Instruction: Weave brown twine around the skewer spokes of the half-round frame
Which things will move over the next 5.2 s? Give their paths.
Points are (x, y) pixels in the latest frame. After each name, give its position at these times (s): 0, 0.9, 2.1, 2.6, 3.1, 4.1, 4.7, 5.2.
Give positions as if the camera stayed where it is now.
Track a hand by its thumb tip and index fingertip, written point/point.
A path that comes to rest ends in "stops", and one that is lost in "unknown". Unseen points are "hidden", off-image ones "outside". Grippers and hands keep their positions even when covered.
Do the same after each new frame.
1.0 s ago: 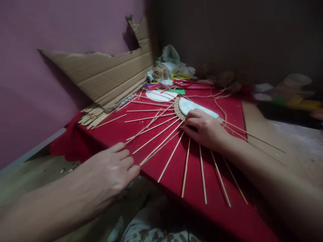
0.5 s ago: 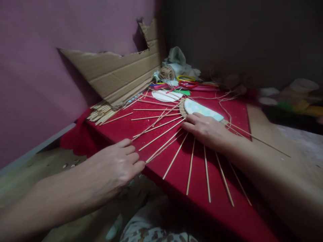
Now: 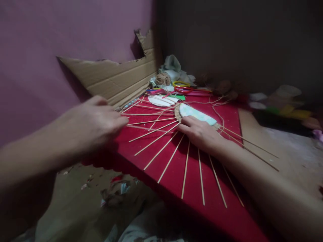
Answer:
brown twine strand: (136, 126) (165, 103) (172, 114) (170, 114) (150, 128) (130, 139) (130, 140) (142, 106)
left hand: (120, 132)/(118, 136) (159, 94)/(159, 97) (169, 115)/(167, 116) (165, 115)/(164, 116) (146, 131)/(140, 136) (128, 139)/(121, 144) (126, 139)/(123, 145) (130, 100)/(132, 99)
right hand: (182, 129)/(179, 133) (184, 126)/(178, 127) (187, 125)/(179, 117) (182, 126)/(175, 122) (182, 127)/(175, 125) (174, 121)/(176, 126) (173, 121)/(172, 126) (173, 122)/(172, 127)

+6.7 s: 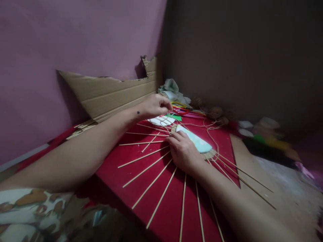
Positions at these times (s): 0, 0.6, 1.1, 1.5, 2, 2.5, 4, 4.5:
brown twine strand: (169, 118) (174, 98) (171, 109) (170, 132) (171, 129) (170, 133) (175, 143) (174, 142)
left hand: (166, 110)/(171, 111) (181, 82)/(182, 78) (171, 102)/(179, 105) (168, 134)/(167, 135) (172, 134)/(166, 135) (172, 134)/(167, 135) (175, 147)/(170, 148) (175, 146)/(169, 146)
right hand: (171, 144)/(164, 144) (170, 143)/(166, 147) (169, 144)/(166, 147) (170, 143)/(164, 143) (191, 131)/(189, 127) (182, 129)/(186, 132) (213, 150)/(193, 132) (217, 148)/(205, 142)

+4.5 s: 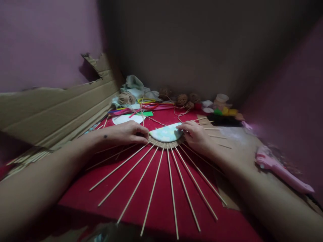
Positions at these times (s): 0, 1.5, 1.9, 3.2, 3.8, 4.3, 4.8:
brown twine strand: (148, 139) (145, 148) (144, 148) (142, 150) (123, 180) (119, 178) (115, 176)
left hand: (148, 143)/(144, 144) (143, 152)/(139, 156) (143, 151)/(140, 155) (140, 153)/(137, 156) (112, 191)/(106, 200) unknown
right hand: (186, 132)/(175, 130) (161, 146)/(157, 148) (164, 147)/(161, 152) (169, 148)/(161, 153) (162, 152)/(163, 157) (163, 152)/(162, 156) (161, 153)/(155, 158)

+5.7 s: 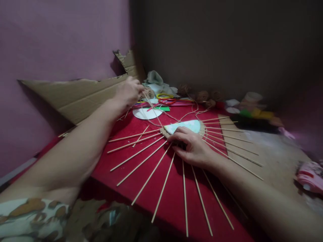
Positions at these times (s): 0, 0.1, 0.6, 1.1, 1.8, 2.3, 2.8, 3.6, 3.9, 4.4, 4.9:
brown twine strand: (150, 105) (147, 103) (138, 123) (165, 133) (163, 131) (150, 123) (135, 115) stops
left hand: (146, 92)/(144, 95) (142, 83)/(140, 88) (147, 97)/(152, 96) (159, 135)/(158, 138) (162, 133)/(157, 134) unknown
right hand: (176, 146)/(169, 145) (176, 146)/(169, 144) (176, 146)/(168, 140) (179, 143)/(170, 134) (177, 143)/(168, 140) (171, 142)/(162, 118) (168, 138)/(173, 115) (178, 134)/(188, 119) (180, 131)/(194, 118) (176, 134)/(190, 119) (243, 122)/(235, 117)

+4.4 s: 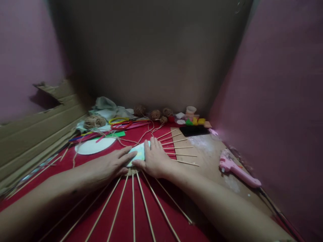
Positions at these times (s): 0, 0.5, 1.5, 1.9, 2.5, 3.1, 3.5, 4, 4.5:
half-round frame with skewer spokes: (138, 155) (140, 154) (145, 152) (139, 157) (137, 153) (138, 154) stops
brown twine strand: (75, 157) (75, 157) (75, 157) (120, 154) (116, 162) (110, 164) (91, 200) outside outside
left hand: (129, 167)/(137, 153) (129, 166)/(137, 152) (135, 162)/(143, 149) (115, 157)/(122, 155) (111, 163)/(108, 166) (104, 166)/(99, 169) (79, 208)/(70, 217) outside outside
right hand: (130, 163)/(146, 141) (188, 133)/(183, 129) (159, 141)/(150, 138) (136, 155)/(129, 150) (128, 163)/(124, 161) (126, 169)/(122, 171) (127, 168)/(121, 175) stops

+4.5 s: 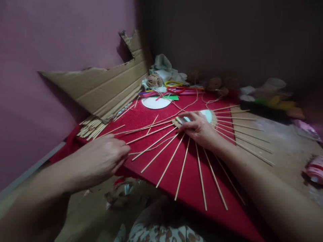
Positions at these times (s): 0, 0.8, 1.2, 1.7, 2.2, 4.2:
brown twine strand: (132, 153) (166, 106) (168, 103) (173, 115) (171, 116) (158, 113)
left hand: (125, 156)/(120, 165) (161, 93)/(157, 95) (161, 95)/(163, 93) (174, 119)/(169, 119) (172, 116)/(166, 117) (148, 121)/(150, 118)
right hand: (183, 127)/(177, 132) (186, 126)/(177, 120) (186, 127)/(173, 125) (188, 127)/(179, 120) (186, 127)/(173, 121) (175, 129)/(169, 126)

